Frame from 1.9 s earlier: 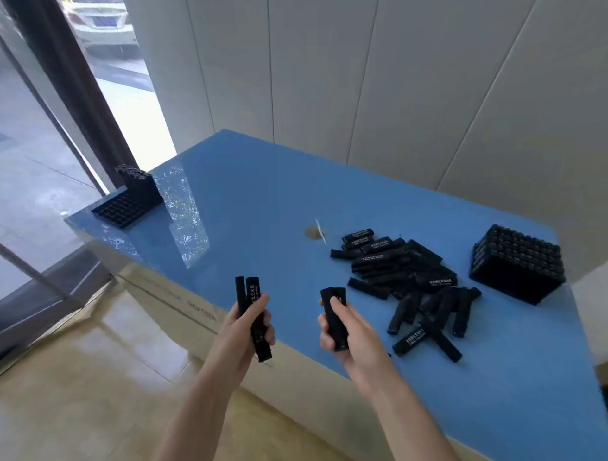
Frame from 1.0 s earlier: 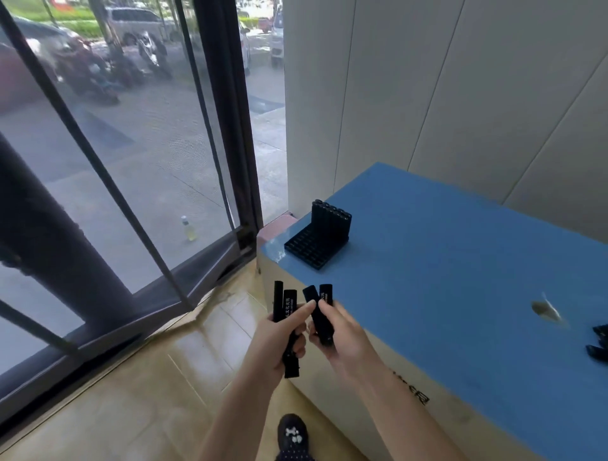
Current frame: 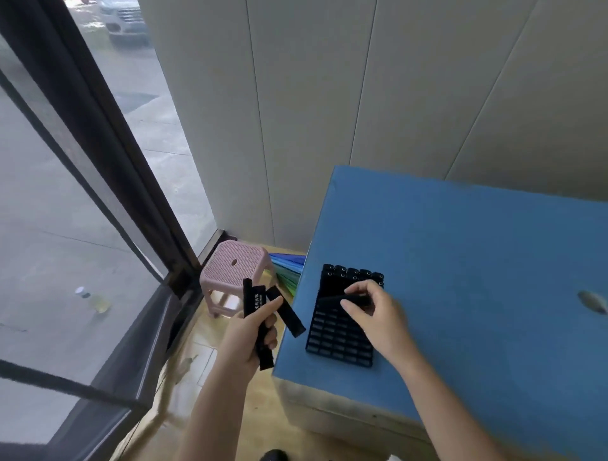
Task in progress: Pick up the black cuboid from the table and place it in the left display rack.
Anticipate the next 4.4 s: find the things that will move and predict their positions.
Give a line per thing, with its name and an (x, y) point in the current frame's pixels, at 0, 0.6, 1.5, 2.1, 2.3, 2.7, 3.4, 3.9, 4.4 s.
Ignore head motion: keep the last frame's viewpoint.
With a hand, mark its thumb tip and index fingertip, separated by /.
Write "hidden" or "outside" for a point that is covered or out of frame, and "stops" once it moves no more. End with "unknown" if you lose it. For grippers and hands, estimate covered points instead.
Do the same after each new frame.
black rectangular lighter: (342, 301) (323, 288) stops
black rectangular lighter: (286, 312) (284, 303) (292, 300) (348, 296) (341, 292) (334, 290) stops
black rectangular lighter: (264, 346) (256, 330) (269, 331) (277, 339) (276, 341) (272, 342) (297, 314) (341, 306) (356, 292)
black rectangular lighter: (259, 309) (259, 296) (265, 294) (280, 307) (281, 308) (277, 306) (283, 289) (281, 287) (287, 300)
black rectangular lighter: (248, 302) (252, 288) (257, 288) (269, 293) (272, 296) (266, 294) (269, 281) (264, 275) (274, 285)
left hand: (282, 303)/(272, 310) (283, 294)/(273, 296) (292, 291)/(280, 298) (291, 299)/(295, 307) (294, 299)/(297, 310) (289, 296)/(293, 310) (292, 279)/(299, 288) (287, 274)/(293, 281) (295, 287)/(303, 296)
right hand: (341, 302)/(345, 295) (324, 283)/(327, 273) (318, 302)/(312, 303) (357, 297)/(361, 290) (345, 290)/(349, 282) (334, 284)/(335, 283) (305, 319)/(300, 322) (364, 308)/(352, 303) (356, 291)/(356, 282)

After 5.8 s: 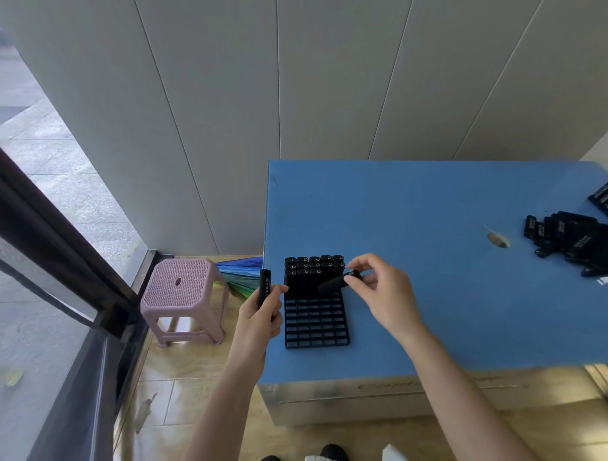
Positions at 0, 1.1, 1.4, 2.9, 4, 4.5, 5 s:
black rectangular lighter: (264, 290) (286, 293) (306, 304) (338, 282) hidden hidden hidden
left hand: (277, 287)/(289, 289) (297, 291)/(299, 295) (312, 307)/(313, 300) (313, 309)/(312, 303) outside outside outside
right hand: (345, 277)/(347, 270) (318, 283)/(302, 295) (325, 295)/(318, 301) (369, 309)/(368, 287) outside outside outside

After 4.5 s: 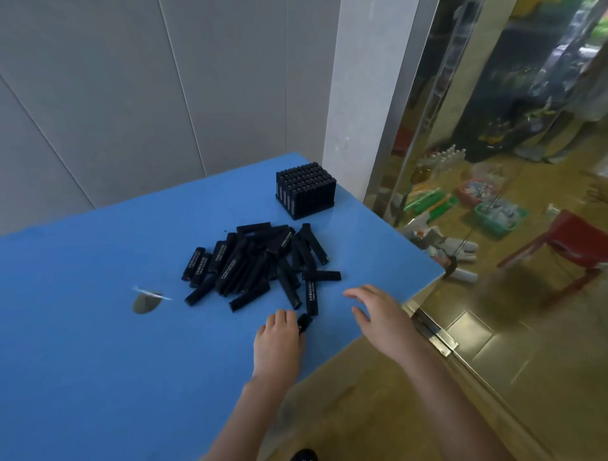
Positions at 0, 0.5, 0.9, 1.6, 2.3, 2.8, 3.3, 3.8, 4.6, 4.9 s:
black rectangular lighter: (322, 276) (325, 274) (322, 283) (272, 364) outside hidden outside outside outside outside
black rectangular lighter: (312, 297) (312, 297) (316, 283) (268, 378) outside hidden hidden outside outside outside
black rectangular lighter: hidden (294, 289) (292, 284) (231, 440) hidden hidden hidden hidden outside hidden
black rectangular lighter: (298, 326) (271, 295) (285, 293) outside hidden hidden hidden outside outside outside
left hand: (302, 321)/(293, 313) (279, 294)/(278, 302) (294, 289)/(284, 295) (237, 403)/(252, 421) unknown
right hand: (352, 302)/(341, 286) (322, 278)/(325, 272) (313, 286)/(327, 281) (250, 370)/(244, 384) unknown

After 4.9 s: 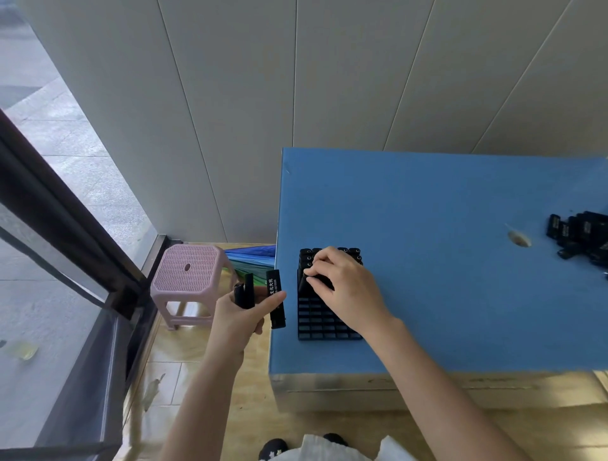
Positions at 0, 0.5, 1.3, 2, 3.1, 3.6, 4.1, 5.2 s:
black rectangular lighter: (275, 298) (294, 286) (329, 278) (319, 282) stops
black rectangular lighter: (249, 294) (269, 289) (267, 317) (278, 307) (338, 278) (331, 282) stops
black rectangular lighter: (240, 304) (260, 305) (259, 319) (257, 327) (268, 326) (277, 321) (311, 323) (348, 280)
left hand: (282, 293)/(274, 297) (291, 282)/(302, 279) (277, 298)/(290, 298) (276, 291)/(291, 302) (276, 299)/(280, 307) (287, 296)/(291, 302) (308, 300)/(314, 288) (288, 309)/(286, 302)
right hand: (310, 275)/(310, 274) (315, 282)/(298, 293) (326, 276)/(328, 265) (317, 272)/(315, 271) (337, 277)/(336, 270) (330, 277)/(326, 266) (312, 307)/(290, 321) (343, 282)/(348, 273)

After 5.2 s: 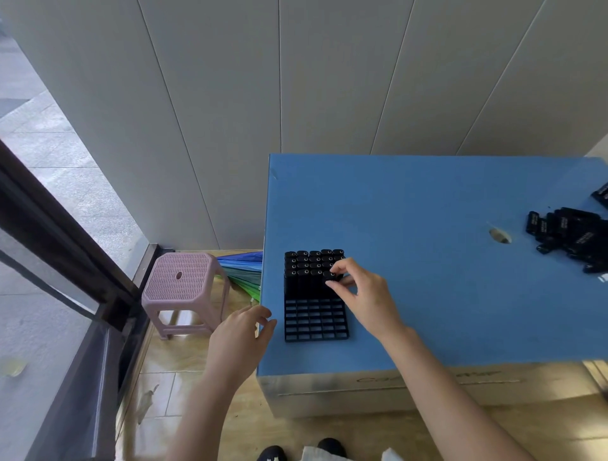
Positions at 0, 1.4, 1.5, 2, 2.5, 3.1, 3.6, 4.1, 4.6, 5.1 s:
black rectangular lighter: hidden hidden hidden outside outside outside outside outside (602, 436) (399, 378)
black rectangular lighter: hidden hidden hidden outside outside outside outside outside (584, 443) (385, 389)
black rectangular lighter: hidden hidden hidden hidden hidden (586, 242) outside outside outside (376, 417)
black rectangular lighters: hidden hidden hidden hidden hidden (580, 241) outside outside outside (372, 435)
left hand: (273, 311)/(272, 304) (592, 377)/(577, 363) outside outside outside/(595, 236) (590, 258)/(586, 241) outside outside outside (388, 382)/(395, 402)
right hand: (327, 283)/(331, 274) outside outside outside outside outside outside outside outside/(589, 437) (390, 373)/(385, 384)

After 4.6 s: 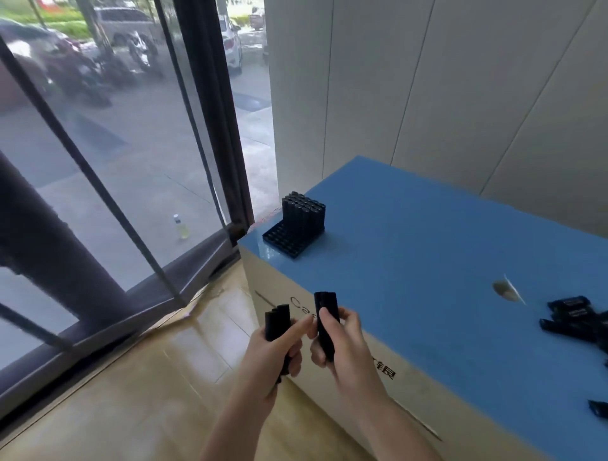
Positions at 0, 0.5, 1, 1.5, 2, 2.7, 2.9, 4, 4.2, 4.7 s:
black rectangular lighter: (331, 323) (273, 251) (304, 231) (315, 223) (305, 217) (298, 205) hidden hidden hidden hidden
black rectangular lighter: (322, 325) (264, 252) (252, 221) (258, 208) (261, 205) (277, 207) (282, 205) (275, 202) stops
black rectangular lighter: (283, 333) (243, 246) (232, 215) (242, 199) (245, 196) (251, 203) (250, 206) (252, 208) (254, 209) (263, 204)
black rectangular lighters: (274, 340) (235, 249) (226, 216) (236, 199) (239, 196) (245, 203) stops
left hand: (314, 319)/(308, 335) (263, 242)/(256, 248) (250, 213)/(241, 216) (258, 200)/(249, 200) (260, 197)/(252, 198) (264, 202)/(264, 204) (261, 204)/(258, 206) (258, 199)/(260, 207) (259, 199)/(264, 207) (263, 199)/(260, 211)
right hand: (319, 309)/(318, 311) (266, 238)/(263, 246) (300, 226)/(298, 223) (312, 221)/(318, 213) (306, 212)/(307, 209) (281, 209)/(280, 204) (286, 205)/(291, 197) (277, 199)/(276, 201) (275, 203)/(278, 194) (261, 210)/(264, 209)

